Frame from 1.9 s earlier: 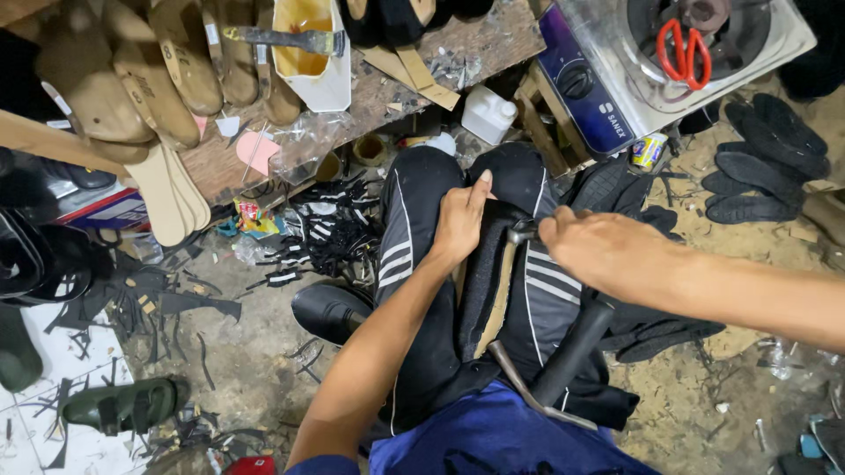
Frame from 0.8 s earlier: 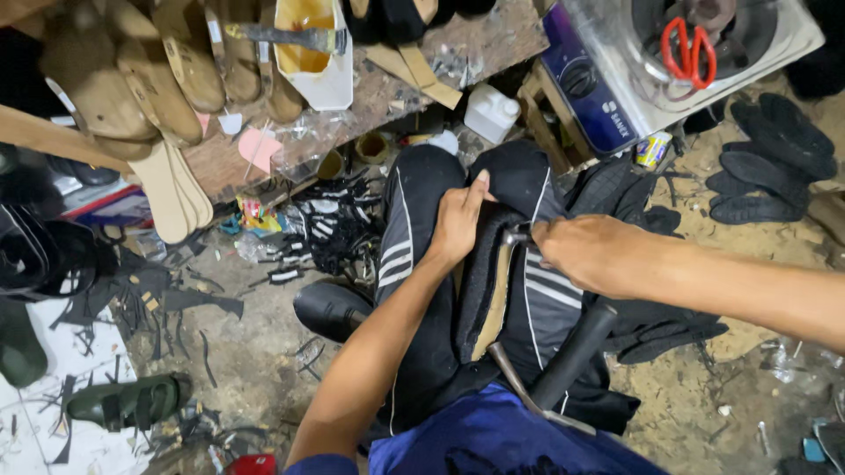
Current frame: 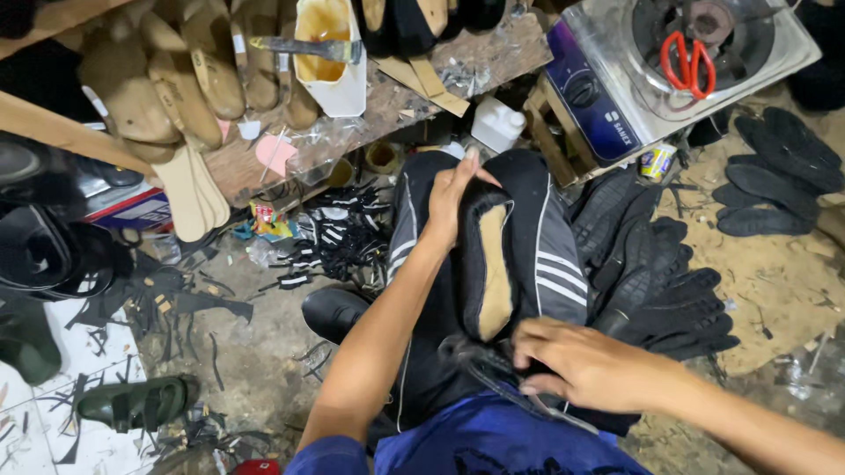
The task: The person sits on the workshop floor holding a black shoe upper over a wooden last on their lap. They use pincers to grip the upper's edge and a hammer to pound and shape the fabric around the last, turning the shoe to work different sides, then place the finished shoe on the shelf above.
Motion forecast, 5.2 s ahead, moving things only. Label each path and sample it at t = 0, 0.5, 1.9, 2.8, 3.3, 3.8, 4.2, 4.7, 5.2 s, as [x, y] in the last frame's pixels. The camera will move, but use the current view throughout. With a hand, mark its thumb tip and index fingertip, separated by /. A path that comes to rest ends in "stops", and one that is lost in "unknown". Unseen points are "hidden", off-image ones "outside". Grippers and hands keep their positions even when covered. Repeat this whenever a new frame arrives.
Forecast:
black shoe upper on wooden last: [488, 264] [488, 260] [491, 260] [493, 261] [490, 256] [498, 209] [475, 200] [467, 200] [462, 199]
metal pincers: [499, 367] [501, 369] [501, 369] [501, 369] [501, 369] [476, 368] [532, 306] [513, 271] [504, 250]
cobbler's hammer with black handle: [548, 400] [621, 350] [529, 258] [624, 326] [580, 422] [585, 436] stops
left hand: [470, 157]/[495, 192] [481, 150]/[498, 187] [488, 148]/[504, 179] [486, 146]/[502, 179] [478, 135]/[497, 174] [502, 120]/[514, 171] [439, 101]/[466, 161] [424, 102]/[452, 160] [417, 106]/[442, 158]
right hand: [533, 391]/[536, 367] [685, 379]/[656, 346] [531, 276]/[545, 263] [552, 290]/[558, 275] [579, 357]/[589, 355] [485, 391]/[490, 377] [511, 317]/[495, 310] [496, 268]/[485, 276] [479, 257]/[493, 241]

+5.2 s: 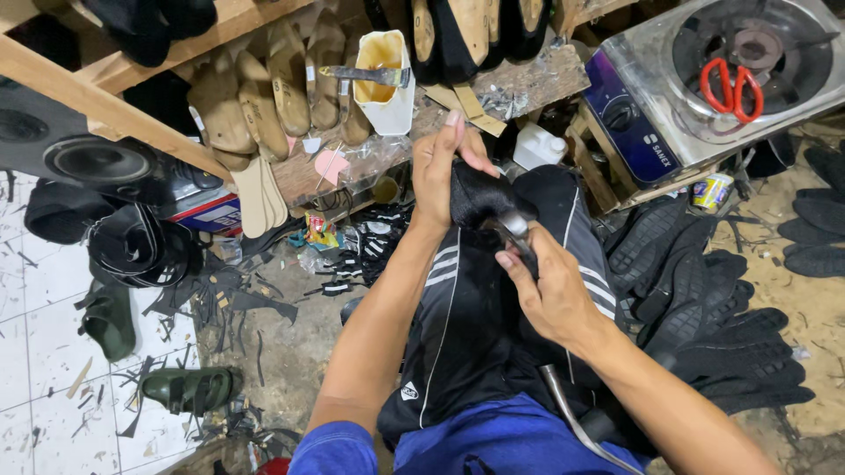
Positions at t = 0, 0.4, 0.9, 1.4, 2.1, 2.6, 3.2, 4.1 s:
black shoe upper on wooden last: [486, 199] [483, 199] [488, 213] [475, 221] [473, 231] [467, 236] [465, 240] [447, 228]
metal pincers: [519, 241] [508, 234] [509, 250] [499, 262] [494, 271] [496, 273] [491, 277] [473, 381]
left hand: [449, 117]/[470, 163] [439, 121]/[462, 165] [452, 140]/[472, 183] [433, 146]/[454, 189] [428, 159]/[455, 205] [419, 168]/[444, 211] [411, 174]/[435, 216] [362, 170]/[382, 196]
right hand: [498, 251]/[513, 239] [508, 265]/[534, 253] [517, 283]/[543, 276] [500, 289]/[525, 277] [494, 299]/[518, 289] [494, 299]/[519, 291] [488, 305]/[497, 295] [490, 399]/[490, 363]

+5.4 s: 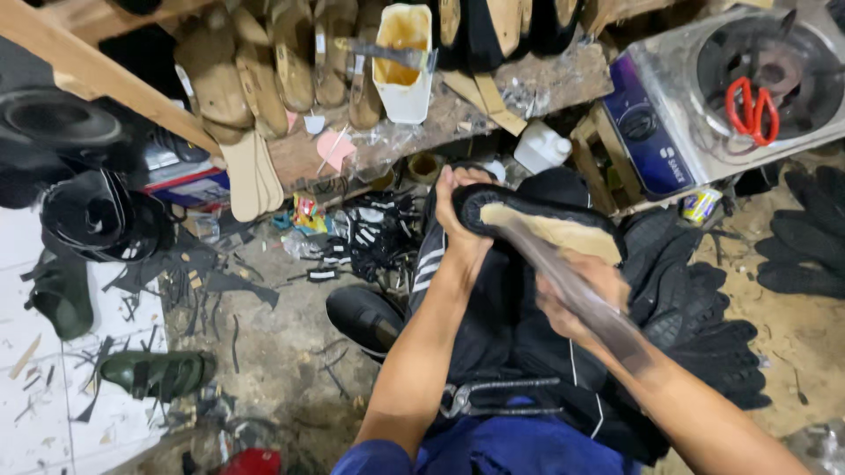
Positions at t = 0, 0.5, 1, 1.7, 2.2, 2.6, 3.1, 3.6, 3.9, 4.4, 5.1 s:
black shoe upper on wooden last: [539, 227] [544, 227] [537, 228] [546, 233] [547, 227] [546, 229] [545, 230] [533, 230] [556, 266] [603, 227] [564, 250]
cobbler's hammer with black handle: [578, 293] [533, 242] [631, 277] [557, 266] [524, 234] [555, 245] [558, 255] [698, 270] [683, 273] [724, 267] [765, 334]
left hand: [445, 169]/[462, 189] [447, 165]/[470, 186] [447, 170]/[470, 191] [448, 169]/[469, 191] [446, 169]/[471, 189] [446, 172]/[471, 193] [448, 171]/[472, 192] [490, 123]/[519, 188] [543, 172]/[570, 208] [596, 269]/[625, 167] [590, 268]/[588, 198]
right hand: [546, 284]/[545, 268] [515, 267]/[525, 255] [584, 274]/[585, 270] [530, 266]/[539, 259] [519, 263]/[536, 251] [525, 260]/[534, 244] [530, 267]/[543, 247] [610, 289]/[635, 290] [560, 294]/[622, 283] [596, 286]/[651, 279] [707, 324]/[715, 294]

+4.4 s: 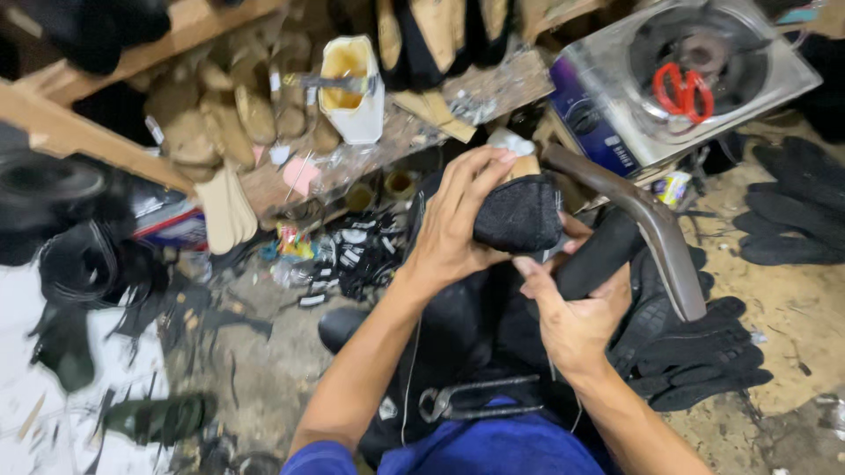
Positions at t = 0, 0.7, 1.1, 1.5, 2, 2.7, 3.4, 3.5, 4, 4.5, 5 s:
black shoe upper on wooden last: [518, 208] [508, 240] [501, 239] [498, 240] [503, 240] [526, 203] [500, 209] [500, 194] [487, 210] [503, 233] [430, 210]
cobbler's hammer with black handle: [627, 231] [666, 286] [572, 257] [597, 232] [628, 268] [614, 240] [610, 259] [599, 319] [565, 400] stops
left hand: [521, 249]/[513, 149] [534, 253]/[525, 189] [533, 249]/[520, 186] [533, 247]/[513, 190] [531, 252]/[534, 174] [531, 238]/[554, 169] [529, 225]/[540, 148] [526, 219]/[529, 130] [508, 235]/[474, 136] [482, 254]/[450, 222] [398, 162]/[400, 137]
right hand: [526, 266]/[572, 252] [616, 285]/[622, 257] [562, 278]/[576, 266] [581, 264]/[588, 254] [599, 289]/[608, 257] [597, 253]/[604, 240] [584, 284]/[588, 287] [583, 333]/[586, 318] [541, 286]/[597, 203] [506, 283]/[525, 206] [496, 332]/[501, 288]

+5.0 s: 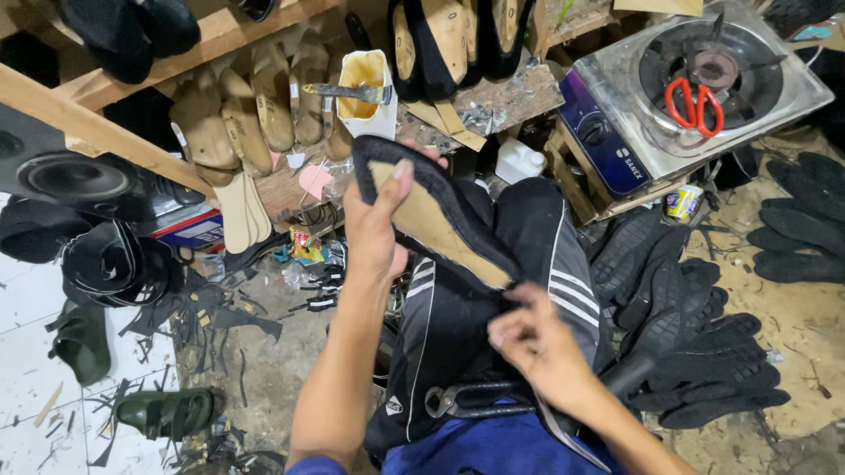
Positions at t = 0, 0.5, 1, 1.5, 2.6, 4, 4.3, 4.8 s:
black shoe upper on wooden last: [436, 218] [440, 166] [445, 209] [469, 262] [495, 278] [475, 222] [454, 218] [470, 219]
metal pincers: [475, 398] [455, 400] [479, 400] stops
left hand: [406, 171]/[409, 147] [455, 160]/[441, 131] [442, 198]/[446, 171] [408, 189]/[474, 187] [470, 227]/[458, 225] [437, 240]/[412, 217] [425, 241]/[396, 218] [437, 238]/[410, 214]
right hand: [498, 340]/[505, 297] [456, 407]/[462, 378] [515, 282]/[527, 249] [475, 353]/[499, 278] [536, 296]/[484, 306] [481, 116]/[469, 102] [453, 131]/[452, 117] [471, 119]/[474, 114]

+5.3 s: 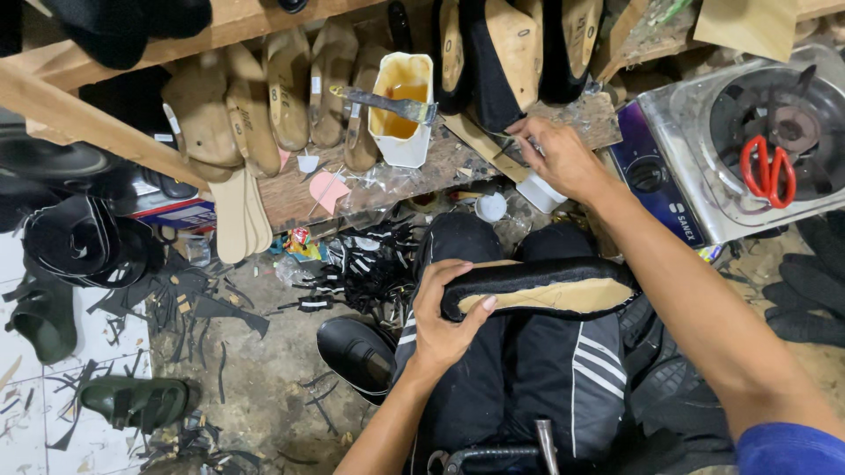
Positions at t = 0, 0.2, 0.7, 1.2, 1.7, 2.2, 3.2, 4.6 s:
black shoe upper on wooden last: [539, 290] [545, 289] [548, 291] [557, 270] [553, 269] [548, 265] stops
cobbler's hammer with black handle: [549, 449] [549, 449] [549, 449] [549, 449] [549, 449] [549, 449] [609, 274] [599, 254]
tan cardboard strip: [515, 146] [519, 146] [542, 134] [607, 243] [566, 284] [562, 277] [551, 275] [547, 275]
left hand: [491, 298]/[468, 267] [494, 297]/[472, 264] [498, 293]/[477, 261] [469, 248]/[478, 233] [465, 244]/[480, 231] [491, 256]/[474, 231] [501, 247]/[483, 224] [486, 244]/[482, 230]
right hand: [523, 143]/[525, 138] [524, 155]/[531, 150] [595, 111]/[590, 122] [662, 238]/[677, 212] [610, 273]/[621, 256] [632, 399]/[649, 379] [592, 338]/[613, 312] [597, 332]/[600, 335]

